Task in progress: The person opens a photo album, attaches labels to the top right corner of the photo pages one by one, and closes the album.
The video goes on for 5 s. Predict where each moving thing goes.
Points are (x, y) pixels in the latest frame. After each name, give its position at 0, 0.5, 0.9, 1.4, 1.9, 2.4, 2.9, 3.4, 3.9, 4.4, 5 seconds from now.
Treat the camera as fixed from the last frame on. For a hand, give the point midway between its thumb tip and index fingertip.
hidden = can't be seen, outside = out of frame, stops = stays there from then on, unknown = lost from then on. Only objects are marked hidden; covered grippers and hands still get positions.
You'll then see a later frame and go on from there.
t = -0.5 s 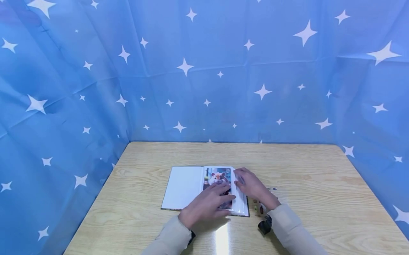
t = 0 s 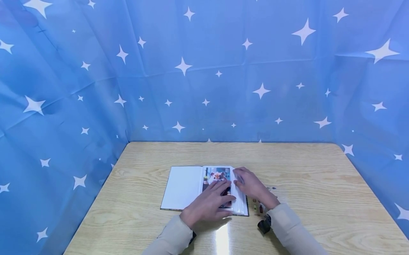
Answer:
left hand: (239, 207) (238, 204) (234, 194) (219, 180) (203, 174) (191, 171) (183, 172) (175, 173) (174, 176) (174, 179) (176, 180)
right hand: (239, 175) (239, 176) (239, 176) (239, 176) (238, 176) (239, 176) (239, 176) (239, 176) (243, 178) (261, 185) (268, 192)

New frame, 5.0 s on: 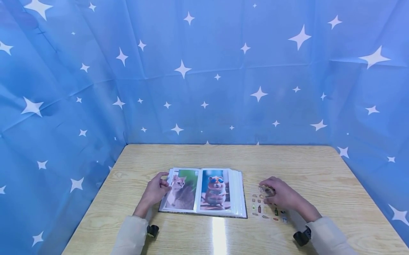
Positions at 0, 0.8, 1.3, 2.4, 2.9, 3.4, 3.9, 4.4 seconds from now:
clear sheet of colorful stickers: (267, 205) (267, 203) (266, 204) (263, 194) (254, 191) (246, 195) (242, 196) (240, 196)
left hand: (174, 182) (173, 177) (183, 172) (218, 174) (240, 171) (245, 172) (242, 171) (241, 172)
right hand: (266, 194) (266, 191) (266, 189) (262, 176) (255, 174) (250, 177) (247, 178) (247, 179)

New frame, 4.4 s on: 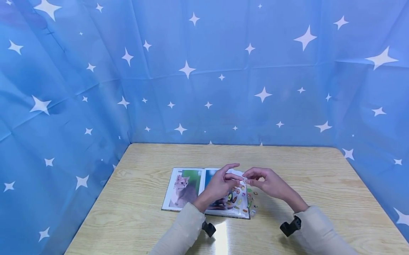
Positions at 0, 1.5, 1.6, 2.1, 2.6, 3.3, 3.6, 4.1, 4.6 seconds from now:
clear sheet of colorful stickers: (243, 196) (253, 199) (253, 199) (253, 199) (257, 200) (268, 202) (272, 203) (272, 202) (264, 199)
left hand: (244, 173) (247, 175) (247, 175) (246, 176) (249, 177) (257, 180) (258, 179) (259, 179) (256, 178)
right hand: (250, 180) (254, 182) (255, 181) (258, 179) (258, 178) stops

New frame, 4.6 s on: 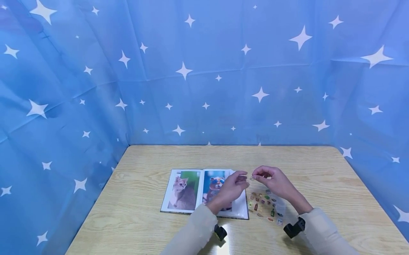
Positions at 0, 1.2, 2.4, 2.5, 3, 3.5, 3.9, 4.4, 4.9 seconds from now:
small sticker label: (252, 178) (247, 178) (232, 177) (230, 177) (216, 176) (202, 171) (197, 171) stops
left hand: (254, 178) (221, 178) (200, 187) (199, 189) (199, 191) unknown
right hand: (258, 177) (253, 177) (238, 177) (236, 176) (221, 174) (207, 169) (202, 167) (201, 168) (201, 170)

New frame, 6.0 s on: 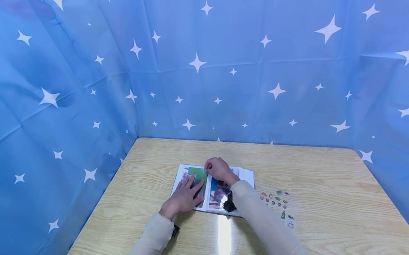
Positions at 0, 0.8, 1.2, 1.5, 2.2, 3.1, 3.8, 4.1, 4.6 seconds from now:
right hand: (211, 171) (211, 172) (211, 171) (211, 171) (212, 170) (212, 168) (214, 165) (219, 165) (229, 167)

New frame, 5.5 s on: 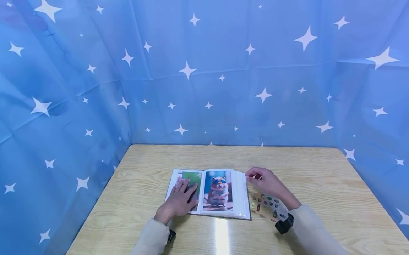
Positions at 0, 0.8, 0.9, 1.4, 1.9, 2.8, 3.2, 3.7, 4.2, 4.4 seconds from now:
clear sheet of colorful stickers: (268, 206) (268, 206) (270, 206) (271, 204) (272, 203) (268, 197) (268, 191) (258, 187) (246, 195) (244, 196)
right hand: (252, 179) (275, 191) (276, 192) (278, 193) (278, 192) (277, 183) (274, 175) (264, 174) (249, 182) (246, 185)

